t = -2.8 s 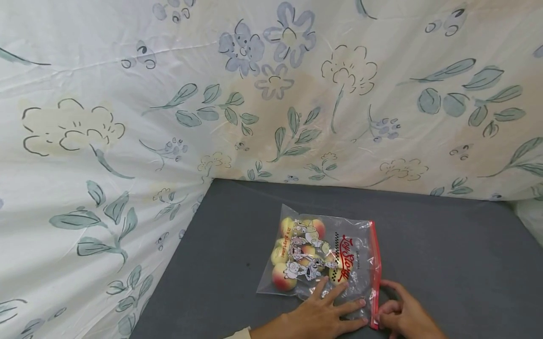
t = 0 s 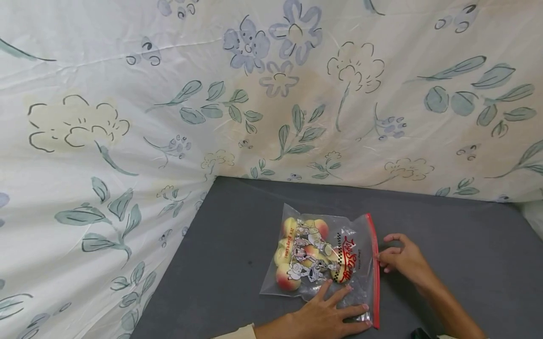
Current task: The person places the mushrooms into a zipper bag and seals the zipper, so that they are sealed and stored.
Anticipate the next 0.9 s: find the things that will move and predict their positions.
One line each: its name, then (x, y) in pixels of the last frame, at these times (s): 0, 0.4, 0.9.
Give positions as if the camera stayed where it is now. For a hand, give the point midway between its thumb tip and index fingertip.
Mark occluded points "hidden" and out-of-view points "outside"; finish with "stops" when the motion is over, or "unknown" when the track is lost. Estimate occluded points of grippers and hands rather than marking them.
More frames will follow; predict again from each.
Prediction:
right hand: (384, 248) (382, 235) unknown

